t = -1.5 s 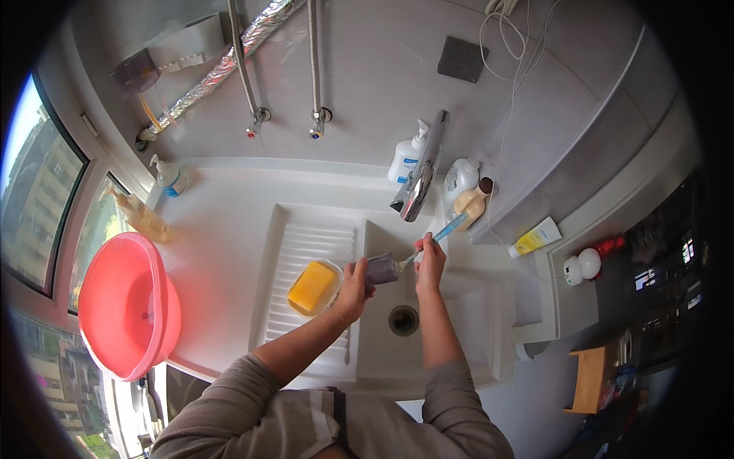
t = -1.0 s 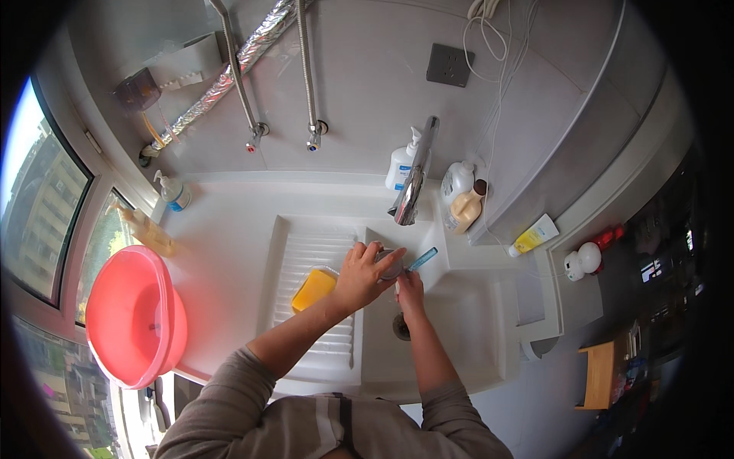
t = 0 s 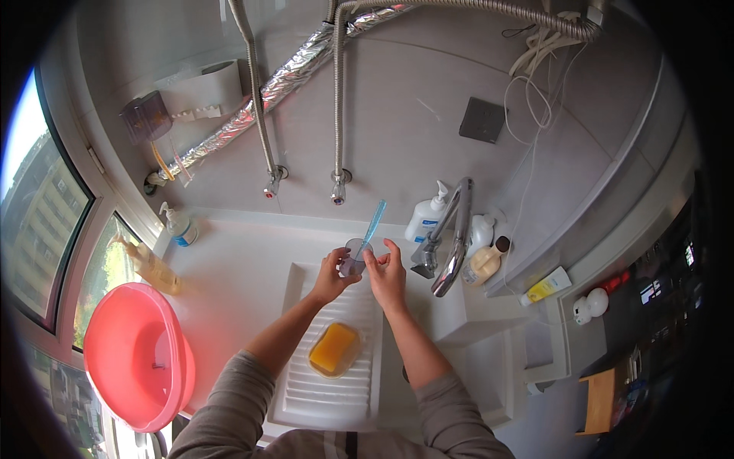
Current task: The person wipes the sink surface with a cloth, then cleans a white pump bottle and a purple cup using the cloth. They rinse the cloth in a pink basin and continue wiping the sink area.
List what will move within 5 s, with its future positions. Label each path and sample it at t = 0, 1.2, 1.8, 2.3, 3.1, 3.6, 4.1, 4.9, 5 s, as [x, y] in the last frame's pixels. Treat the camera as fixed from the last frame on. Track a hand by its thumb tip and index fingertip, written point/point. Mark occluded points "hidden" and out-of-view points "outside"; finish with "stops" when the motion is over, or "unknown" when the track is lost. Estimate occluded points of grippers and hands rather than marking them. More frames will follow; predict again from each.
translucent purple cup: [354, 257] [397, 226] stops
blue toothbrush: [372, 227] [383, 201] stops
soap dish with yellow soap: [334, 349] [334, 349] [340, 343] [358, 269] [357, 249] stops
pink plastic basin: [139, 356] [139, 356] [139, 356] [139, 356] [139, 356] [139, 356] [139, 356] [173, 378] [188, 385]
small white cloth: hidden [385, 356] [366, 360] [369, 348] [373, 357] [374, 352] [358, 365] [267, 343] [279, 333]
left hand: [359, 280]/[347, 251] [386, 250]/[370, 227] [352, 370]/[331, 323] [341, 292]/[359, 253] [347, 272]/[355, 236] [324, 319]/[320, 317] [265, 349]/[272, 356] [188, 434]/[187, 431] [195, 446]/[194, 444]
right hand: [365, 253]/[385, 240] [383, 337]/[386, 330] [363, 343]/[367, 336] [365, 338]/[366, 331] [370, 346]/[371, 339] [367, 352]/[369, 344] [359, 358]/[358, 357] [271, 343]/[271, 334] [286, 335]/[286, 324]

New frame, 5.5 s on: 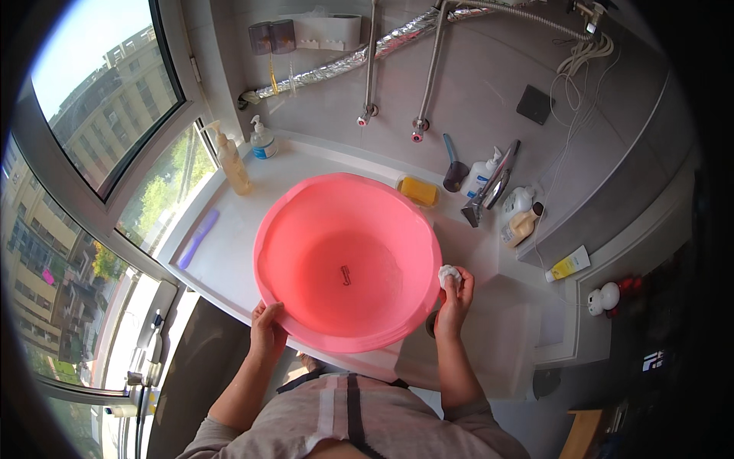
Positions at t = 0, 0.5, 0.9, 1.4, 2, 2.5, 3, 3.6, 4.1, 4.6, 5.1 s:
pink plastic basin: [347, 262] [387, 260] stops
small white cloth: [448, 275] [473, 296] [429, 267] hidden hidden hidden [400, 255] hidden hidden [406, 236] [396, 235]
left hand: [279, 304]/[283, 292] [308, 258]/[306, 258] [406, 258]/[405, 249] [420, 252]/[415, 255] [426, 248]/[424, 248] [405, 238]/[402, 242] [397, 228]/[391, 236] [403, 220]/[422, 227] [398, 207]/[413, 215] [407, 221]/[417, 236] [397, 231]/[397, 228]
right hand: [449, 275]/[452, 269] [470, 292]/[476, 289] [405, 270]/[413, 255] [409, 260]/[412, 264] [422, 227]/[427, 244] [401, 267]/[405, 258] [398, 267]/[402, 263] [414, 216]/[416, 221] [395, 220]/[406, 211] [411, 227]/[418, 225] [412, 236]/[416, 238]

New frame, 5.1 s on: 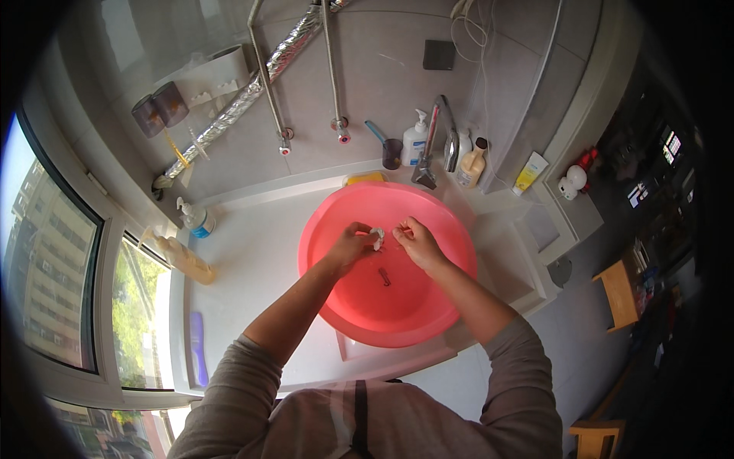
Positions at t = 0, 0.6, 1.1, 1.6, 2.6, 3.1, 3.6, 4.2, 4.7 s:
small white cloth: [377, 238] [384, 229] [402, 252] [360, 256] [374, 241] [364, 243] [383, 244] [371, 233] [372, 239]
left hand: [377, 234]/[373, 231] [345, 222]/[348, 216] [360, 224]/[360, 224] [362, 221]/[355, 226] [357, 226]/[361, 235] [361, 226]/[371, 232] [366, 225]/[373, 236] [362, 213]/[386, 228] [373, 226]/[383, 234]
right hand: [391, 229]/[395, 228] [424, 215]/[428, 218] [404, 218]/[404, 216] [367, 242]/[369, 245] [385, 227]/[396, 228] [357, 229]/[364, 234] [387, 236]/[393, 232] [371, 223]/[371, 226] [382, 249]/[377, 240]

